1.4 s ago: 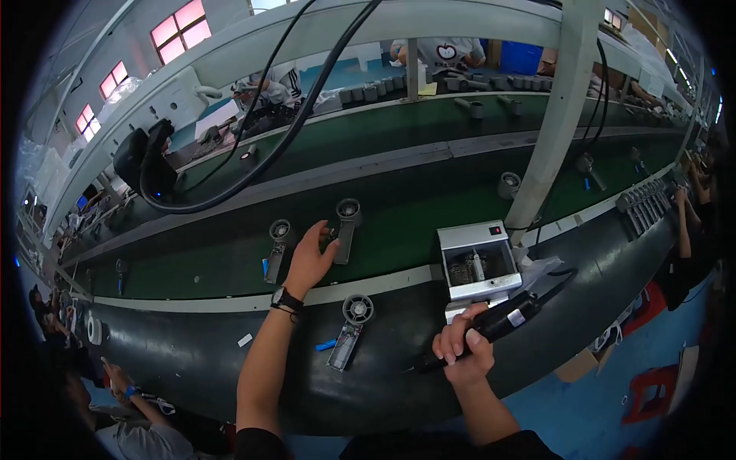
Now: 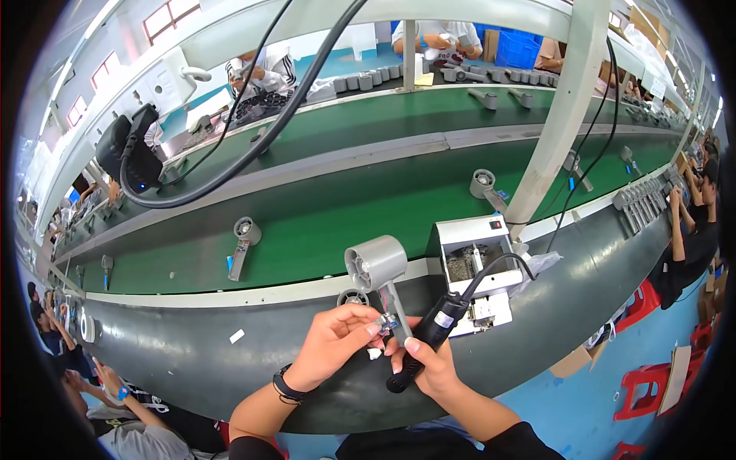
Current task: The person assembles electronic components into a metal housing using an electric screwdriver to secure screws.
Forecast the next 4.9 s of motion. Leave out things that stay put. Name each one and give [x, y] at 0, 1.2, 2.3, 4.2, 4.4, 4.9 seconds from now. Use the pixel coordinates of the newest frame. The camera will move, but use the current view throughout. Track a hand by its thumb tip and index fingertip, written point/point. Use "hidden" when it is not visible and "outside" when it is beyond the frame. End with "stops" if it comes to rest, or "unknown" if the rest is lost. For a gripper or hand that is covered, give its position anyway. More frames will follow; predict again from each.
black electric screwdriver: [429, 337] [413, 348] [555, 332] [456, 383] [452, 383] [443, 384]
gray handheld fan housing: [383, 283] [353, 310] [372, 327] [342, 333] [340, 333] [334, 332]
left hand: [373, 327]/[380, 319] [360, 319]/[371, 314] [366, 349]/[372, 347] [397, 364]/[390, 364] stops
right hand: [410, 341]/[397, 323] [400, 357]/[380, 341] [564, 357]/[562, 302] [469, 420]/[468, 366] [463, 420]/[463, 366] [449, 423]/[451, 370]

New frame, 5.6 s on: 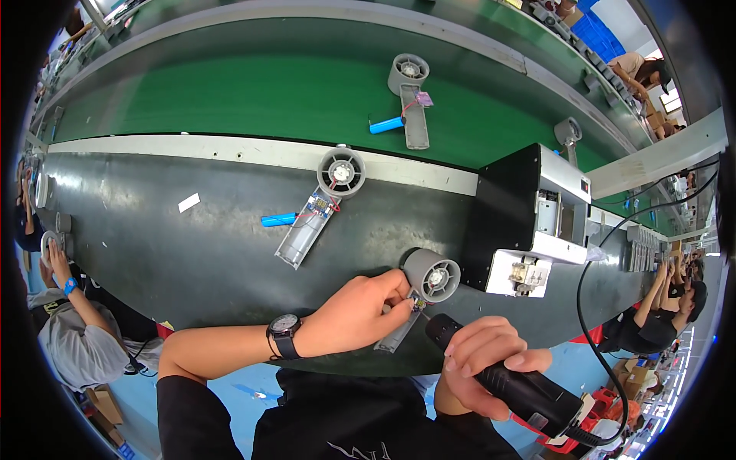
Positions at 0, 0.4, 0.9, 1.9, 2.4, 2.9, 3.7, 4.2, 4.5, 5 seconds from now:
black electric screwdriver: [504, 376] [504, 375] [555, 363] [513, 307] [462, 292] [474, 290] [480, 289] [476, 290] [465, 292] [465, 293]
gray handheld fan housing: [420, 296] [416, 298] [385, 248] [169, 68] stops
gray handheld fan housing: [411, 97] [411, 97] [411, 97] [396, 83] [488, 236] [499, 227] [491, 227] [483, 229] [467, 236] [468, 235]
left hand: [410, 307]/[401, 301] [410, 305]/[401, 299] [347, 226]/[348, 214] [363, 111]/[355, 82] [432, 260]/[429, 232] [415, 257]/[419, 228] [420, 243]/[430, 235] [420, 258]/[429, 251] [419, 246]/[423, 244] [419, 243]/[422, 241]
right hand: [491, 424]/[519, 358] [491, 420]/[512, 356] [589, 385]/[598, 341] [518, 319]/[491, 277] [449, 301]/[426, 261] [459, 296]/[444, 250] [458, 296]/[449, 247] [450, 301]/[444, 251] [438, 307]/[425, 255] [436, 307]/[425, 255]

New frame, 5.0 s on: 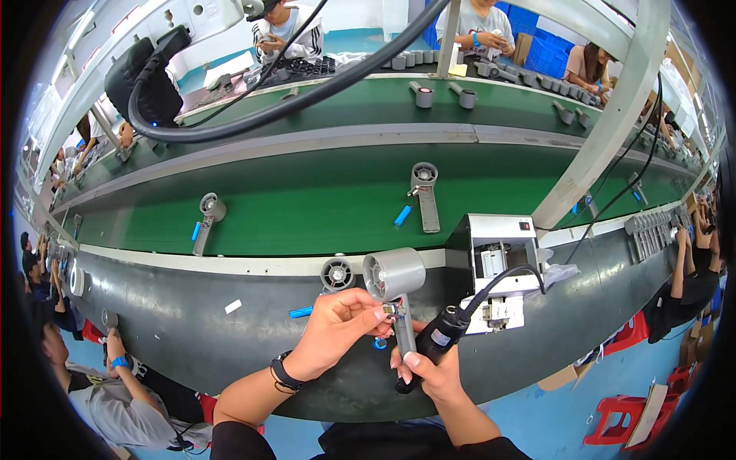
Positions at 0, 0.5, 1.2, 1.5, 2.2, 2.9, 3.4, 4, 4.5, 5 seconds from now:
black electric screwdriver: [435, 344] [429, 344] [575, 343] [567, 340] [559, 286] [517, 360] [480, 369] [462, 379] [484, 383] [502, 348]
gray handheld fan housing: [399, 297] [396, 303] [412, 339] [414, 339] [415, 338] [411, 340] [411, 344] [411, 347] [399, 348] [224, 224]
left hand: [380, 312]/[383, 310] [388, 314]/[399, 310] [401, 350]/[398, 350] [403, 353]/[399, 350] [403, 351]/[399, 351] [408, 352]/[402, 351] [407, 354]/[401, 352] [406, 356]/[398, 353] [395, 353]/[393, 351] [249, 220]/[250, 222]
right hand: [406, 356]/[400, 323] [412, 358]/[392, 337] [601, 370]/[600, 314] [581, 368]/[583, 313] [571, 311]/[545, 258] [545, 389]/[534, 327] [490, 399]/[498, 336] [461, 420]/[474, 349] [503, 414]/[507, 351] [537, 354]/[522, 314]

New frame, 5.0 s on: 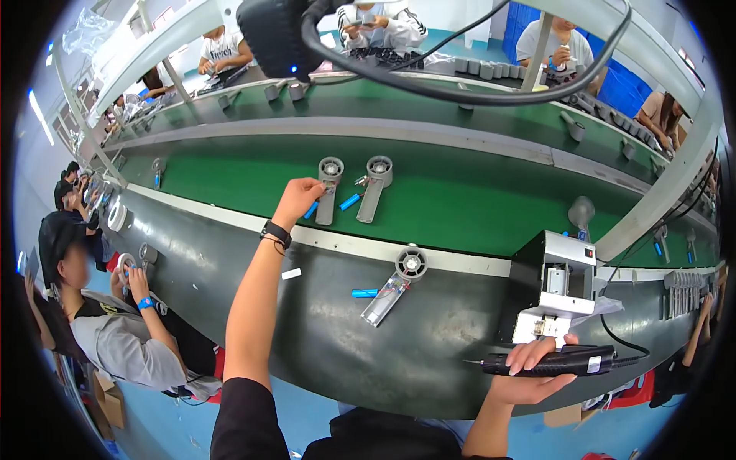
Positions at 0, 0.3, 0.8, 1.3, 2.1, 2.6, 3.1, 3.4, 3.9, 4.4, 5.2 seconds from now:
black electric screwdriver: [547, 362] [548, 360] [515, 340] [482, 341] [510, 341] [498, 343] [496, 343] [559, 362] [524, 341] [529, 344] [608, 353]
gray handheld fan housing: [375, 185] [375, 185] [412, 202] [486, 288] [504, 283] [486, 286] [484, 292] [478, 300] [496, 322] [494, 320] [474, 332]
left hand: [326, 187]/[326, 189] [356, 180]/[349, 168] [406, 214]/[407, 209] [469, 308]/[468, 287] [461, 302]/[472, 297] [460, 301]/[464, 300] [466, 303]/[475, 298] [463, 308]/[468, 303] [472, 339]/[476, 331] [472, 337]/[472, 330] [457, 341]/[452, 339]
right hand: [575, 375]/[573, 334] [573, 371]/[568, 333] [512, 349]/[500, 319] [461, 351]/[460, 326] [492, 341]/[488, 318] [471, 345]/[470, 320] [480, 349]/[470, 324] [560, 369]/[550, 340] [484, 347]/[495, 333] [498, 352]/[509, 332] [596, 355]/[614, 323]

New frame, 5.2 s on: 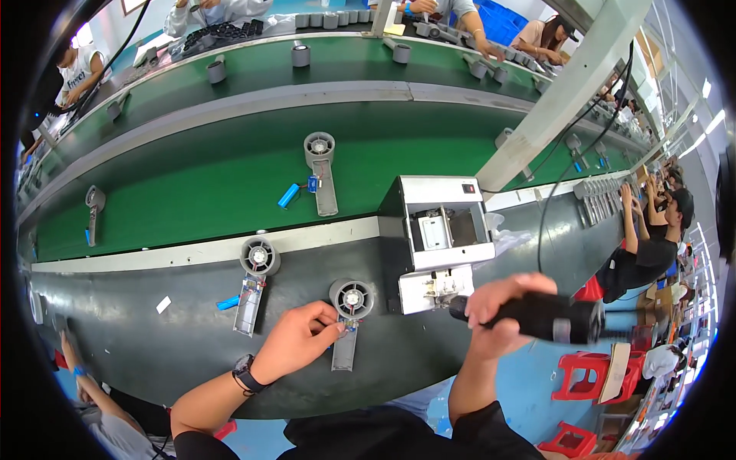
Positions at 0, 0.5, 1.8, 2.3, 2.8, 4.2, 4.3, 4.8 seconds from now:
black electric screwdriver: [529, 315] [510, 243] [520, 249] [470, 351] [428, 355] [463, 341] [454, 337] [417, 325]
gray handheld fan housing: [348, 320] [347, 319] [350, 316] [345, 318] [346, 318] [120, 215] [115, 206] [115, 206]
gray handheld fan housing: [322, 169] [322, 169] [322, 169] [322, 169] [322, 169] [322, 169] [322, 169] [186, 188]
left hand: [341, 329]/[335, 327] [341, 329]/[335, 327] [344, 327]/[339, 326] [347, 328]/[342, 325] [345, 326]/[340, 323] [155, 204]/[159, 206] [151, 204]/[150, 201] [202, 205]/[200, 191]
right hand: [511, 326]/[526, 272] [517, 269]/[485, 217] [532, 273]/[493, 220] [499, 383]/[487, 312] [447, 394]/[447, 316] [502, 353]/[484, 302] [488, 346]/[467, 299] [414, 342]/[394, 299]

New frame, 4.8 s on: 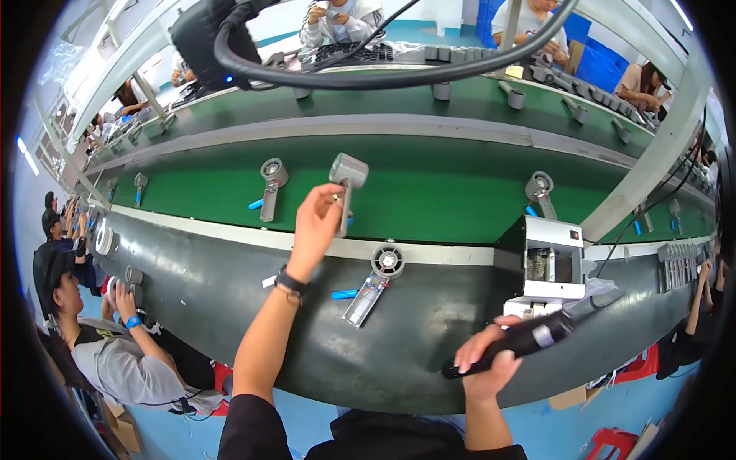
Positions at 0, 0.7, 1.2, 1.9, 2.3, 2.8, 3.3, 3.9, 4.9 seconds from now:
black electric screwdriver: [514, 343] [500, 328] [491, 334] [493, 332] [498, 330] [514, 322] [592, 343] [605, 329] [613, 317]
gray handheld fan housing: [347, 189] [474, 274] [456, 285] [455, 290] [448, 294] [461, 318] [443, 334] stops
left hand: [341, 205]/[340, 191] [447, 301]/[461, 294] [445, 297]/[455, 290] [457, 298]/[466, 289] [458, 301]/[466, 295] [464, 326]/[467, 318] [453, 330]/[451, 330] stops
right hand: [510, 355]/[501, 318] [480, 330]/[475, 307] [461, 340]/[465, 315] [465, 342]/[458, 321] [477, 337]/[473, 315] [478, 332]/[488, 322] [611, 359]/[597, 319] [610, 352]/[609, 300] [628, 343]/[616, 292]

